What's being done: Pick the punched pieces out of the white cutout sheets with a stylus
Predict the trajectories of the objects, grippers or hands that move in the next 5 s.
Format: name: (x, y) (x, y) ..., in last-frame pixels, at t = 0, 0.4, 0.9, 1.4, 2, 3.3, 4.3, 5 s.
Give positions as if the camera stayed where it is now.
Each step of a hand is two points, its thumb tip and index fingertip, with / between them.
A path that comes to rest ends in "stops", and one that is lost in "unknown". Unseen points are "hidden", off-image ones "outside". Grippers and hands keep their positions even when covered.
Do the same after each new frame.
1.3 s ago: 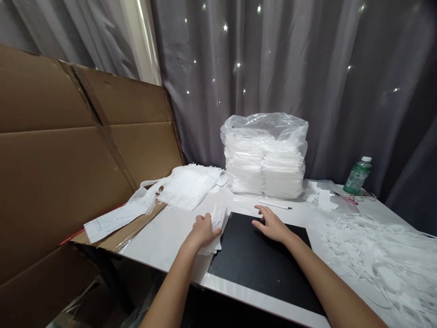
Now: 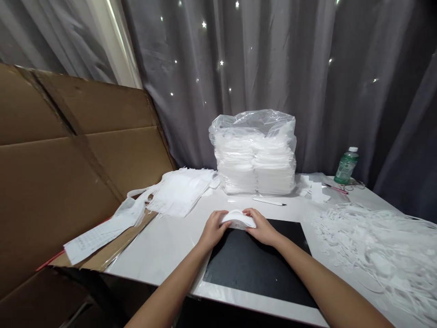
small stack of white punched pieces: (238, 219) (237, 219) (234, 217) (231, 216) (233, 220) (261, 82) (231, 121) (216, 126)
large clear bag of stacked white pieces: (254, 153) (254, 153) (254, 153) (254, 153) (254, 153) (244, 153) (245, 156) (246, 159)
left hand: (229, 221)/(229, 213) (232, 224)/(231, 216) (234, 224)/(230, 213) (232, 224)/(223, 205) (231, 225)/(230, 213) (242, 133)/(239, 133) (230, 134)/(229, 132) (221, 139)/(219, 137)
right hand: (248, 229)/(243, 213) (252, 225)/(245, 211) (252, 229)/(244, 209) (253, 230)/(245, 209) (253, 227)/(243, 216) (262, 120)/(262, 126) (231, 129)/(230, 133) unknown

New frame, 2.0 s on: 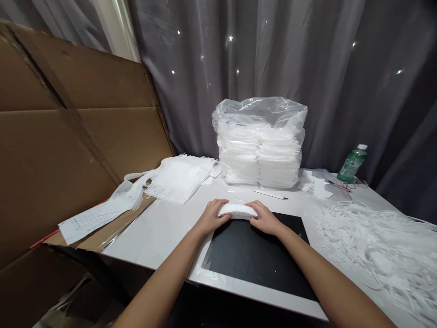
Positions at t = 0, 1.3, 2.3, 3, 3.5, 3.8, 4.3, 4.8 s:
small stack of white punched pieces: (238, 210) (286, 117) (241, 125) (225, 126) (227, 125) (227, 125) (228, 127) (227, 120)
large clear bag of stacked white pieces: (260, 144) (248, 143) stops
left hand: (230, 215)/(230, 202) (247, 121)/(244, 121) (234, 121)/(233, 119) (223, 126)/(222, 124) (225, 132)/(225, 128) (227, 133)/(227, 130) (227, 134)/(227, 131) (224, 119)/(224, 122)
right hand: (252, 219)/(243, 207) (274, 106)/(272, 113) (236, 116)/(234, 120) unknown

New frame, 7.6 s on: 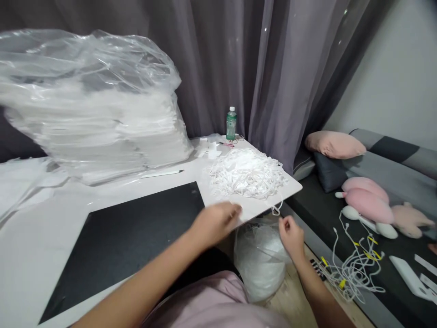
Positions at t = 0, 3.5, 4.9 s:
large tangle of white scrap strips: (247, 172) (239, 162) (248, 144)
right hand: (276, 219)/(276, 223) (252, 148)/(253, 145) (265, 126)/(269, 120)

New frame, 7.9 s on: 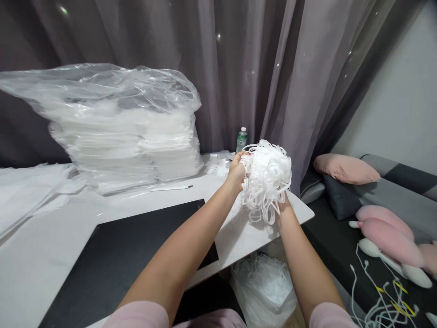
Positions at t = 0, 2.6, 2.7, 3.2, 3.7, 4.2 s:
large tangle of white scrap strips: (266, 178) hidden hidden (264, 290) (265, 284) (265, 284)
small clump of white scrap strips: hidden (265, 197) (265, 197) (265, 197) (256, 195) (265, 188)
left hand: (252, 153)/(250, 151) (262, 322)/(260, 319) (262, 324)/(261, 321) (260, 326)/(258, 323) (252, 323)/(261, 316) (260, 310)/(263, 303)

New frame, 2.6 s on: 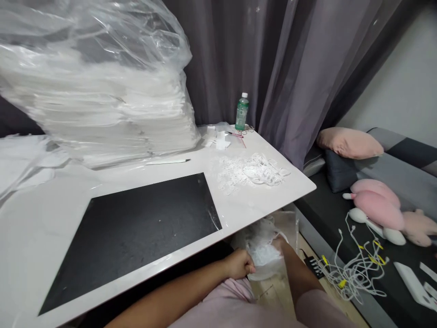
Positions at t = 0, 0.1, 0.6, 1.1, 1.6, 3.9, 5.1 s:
small clump of white scrap strips: (263, 171) (263, 171) (263, 171) (254, 170) (264, 162) hidden hidden
left hand: (258, 274)/(256, 271) (258, 275)/(257, 273) (256, 277)/(254, 275) (249, 275)/(257, 270) (257, 267)/(259, 261) unknown

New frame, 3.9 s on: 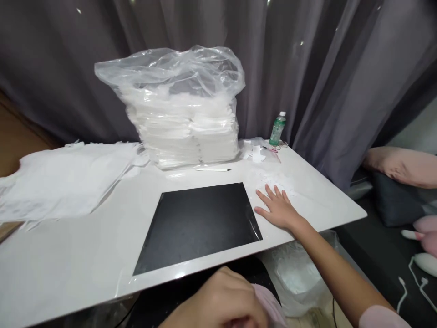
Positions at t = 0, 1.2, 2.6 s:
right hand: (256, 206)/(257, 190) (294, 181)/(292, 184) (294, 247)/(294, 246)

